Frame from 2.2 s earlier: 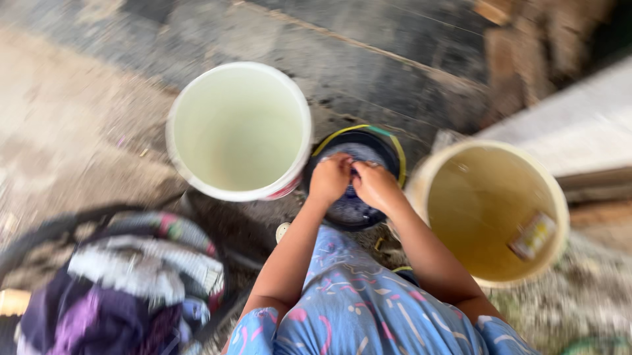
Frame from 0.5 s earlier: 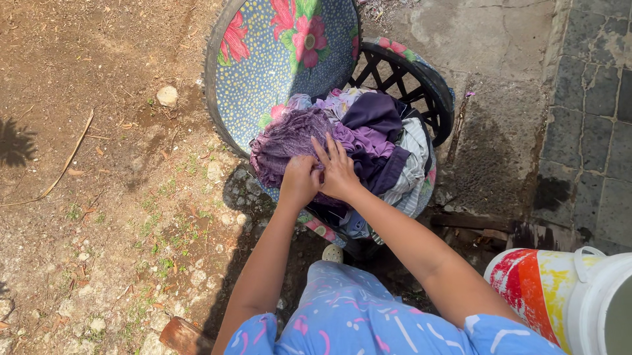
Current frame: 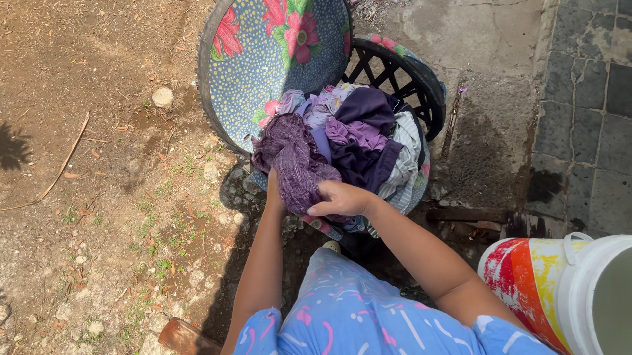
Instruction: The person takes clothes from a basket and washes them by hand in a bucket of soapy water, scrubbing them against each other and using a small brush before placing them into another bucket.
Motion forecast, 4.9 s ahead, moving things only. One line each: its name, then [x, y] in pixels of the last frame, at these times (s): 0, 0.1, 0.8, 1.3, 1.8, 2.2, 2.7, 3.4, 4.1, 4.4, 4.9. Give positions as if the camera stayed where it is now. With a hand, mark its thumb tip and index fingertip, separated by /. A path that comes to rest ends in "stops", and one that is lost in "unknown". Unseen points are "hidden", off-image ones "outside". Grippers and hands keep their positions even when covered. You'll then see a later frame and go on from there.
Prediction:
purple patterned garment: [294, 161] [298, 168] [469, 259] outside outside outside outside [521, 353] outside outside outside
left hand: [295, 169]/[285, 153] [288, 167]/[287, 157] [401, 234]/[423, 195] outside outside [498, 349]/[508, 323] [484, 344]/[519, 336] [473, 318]/[468, 297] [506, 339]/[488, 334] [506, 337]/[480, 318] [527, 332]/[517, 327]
right hand: [316, 208]/[307, 202] [331, 161]/[314, 176] [477, 190]/[463, 168] outside outside outside [452, 352]/[484, 342] [474, 343]/[471, 333] outside [460, 344]/outside outside

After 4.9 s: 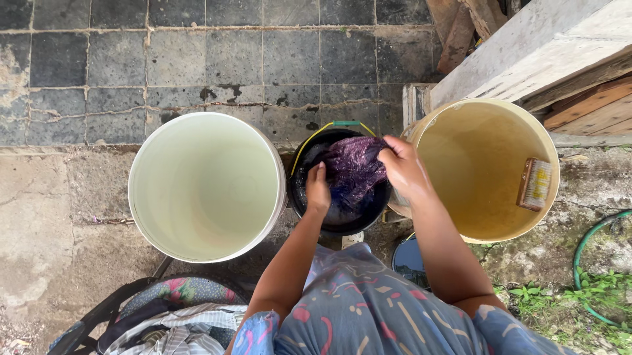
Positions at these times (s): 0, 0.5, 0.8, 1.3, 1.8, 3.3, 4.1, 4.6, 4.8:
purple patterned garment: [354, 168] [356, 164] [353, 167] [339, 178] [348, 168] [351, 181] [340, 187] [355, 179] [343, 174]
left hand: [321, 162]/[322, 161] [341, 168]/[335, 161] [330, 153]/[325, 148] [320, 145]/[320, 142] [328, 143]/[323, 154] [350, 152]/[350, 167] [322, 173]/[324, 178] [324, 161]/[329, 148] [327, 144]/[330, 127]
right hand: [377, 152]/[370, 149] [375, 148]/[372, 141] [372, 153]/[372, 144] [358, 174]/[355, 165] [364, 153]/[370, 134] [383, 127]/[371, 156] [335, 182]/[342, 174] [379, 154]/[385, 154] [349, 176]/[351, 168]

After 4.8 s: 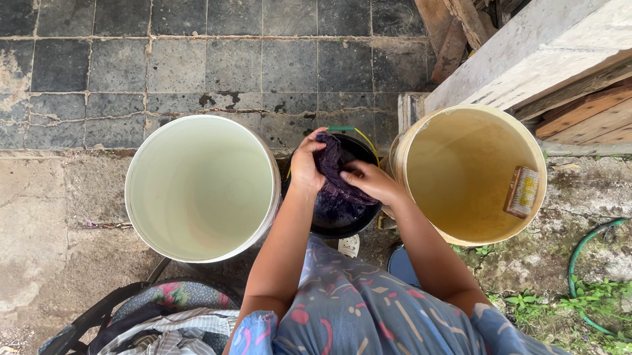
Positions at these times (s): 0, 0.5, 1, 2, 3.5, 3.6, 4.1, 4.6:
purple patterned garment: [338, 176] [332, 177] [349, 180] [332, 187] [333, 192] [332, 186] [343, 188] [346, 166]
left hand: [322, 145]/[325, 129] [331, 141]/[328, 133] [344, 185]/[343, 141] [311, 168]/[306, 159] [346, 165]/[337, 173] [336, 160]/[326, 162] [295, 171]/[288, 158] [291, 141]/[287, 136]
right hand: [344, 177]/[346, 170] [335, 181]/[335, 168] [359, 152]/[357, 159] [332, 170]/[324, 158] [335, 172]/[328, 172] [340, 169]/[334, 169] [376, 179]/[380, 166] [407, 135]/[400, 137]

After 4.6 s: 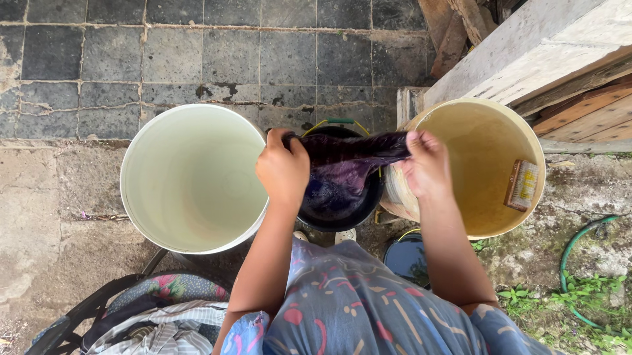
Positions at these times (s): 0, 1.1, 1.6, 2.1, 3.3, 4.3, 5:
purple patterned garment: [346, 163] [331, 202] [370, 123] [326, 180] [333, 175] [336, 180] [328, 179]
left hand: [291, 137]/[287, 131] [320, 188]/[315, 186] [350, 120]/[345, 120] [328, 190]/[319, 180] [326, 155]/[335, 155] [312, 142]/[332, 145] [297, 144]/[316, 147]
right hand: [407, 132]/[400, 134] [333, 183]/[334, 185] [387, 133]/[390, 113] [321, 195]/[318, 182] [334, 164]/[342, 164] [324, 157]/[329, 150] [325, 165]/[330, 167]

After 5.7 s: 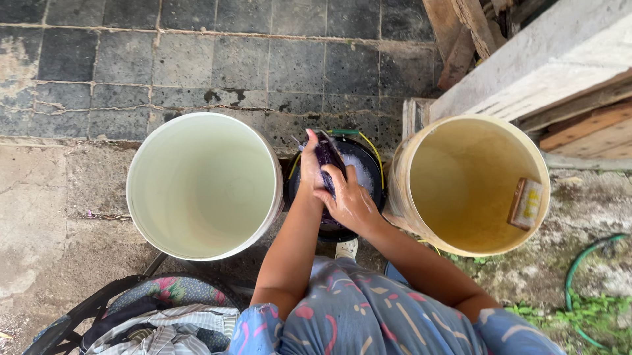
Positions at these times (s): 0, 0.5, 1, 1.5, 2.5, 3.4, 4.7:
purple patterned garment: [329, 163] [340, 179] [322, 160] [338, 181] [325, 170] [330, 179] [324, 171]
left hand: [307, 128]/[329, 140] [346, 165]/[356, 161] [309, 151]/[325, 150] [312, 167]/[332, 170] [319, 158]/[328, 152] [310, 152]/[319, 157] [292, 160]/[329, 153]
right hand: [320, 194]/[333, 164] [332, 146]/[331, 134] [329, 159]/[328, 161] [336, 169]/[342, 153] [336, 143]/[342, 161] [329, 162]/[337, 172] [321, 178]/[337, 145]

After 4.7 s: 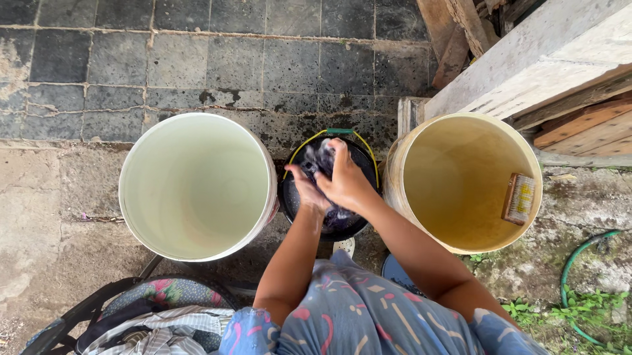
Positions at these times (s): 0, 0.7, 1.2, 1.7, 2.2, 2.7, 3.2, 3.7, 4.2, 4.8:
purple patterned garment: [322, 173] [339, 185] [337, 198] [339, 180] [331, 175] [325, 170] [331, 191] [322, 177] [337, 186] [327, 186]
left hand: [289, 161]/[327, 154] [316, 150]/[339, 150] [314, 155]/[329, 161] [325, 165]/[346, 175] [320, 150]/[328, 156] [293, 159]/[334, 157] [328, 161]/[336, 164] [304, 145]/[325, 144] [335, 157]/[344, 161] [313, 152]/[331, 153]
right hand: [319, 179]/[334, 146] [327, 147]/[328, 135] [324, 161]/[321, 157] [338, 163]/[349, 151] [330, 174]/[343, 172] [321, 178]/[327, 156] [330, 173]/[331, 173] [310, 201]/[326, 163] [340, 148]/[341, 168] [325, 188]/[341, 170]

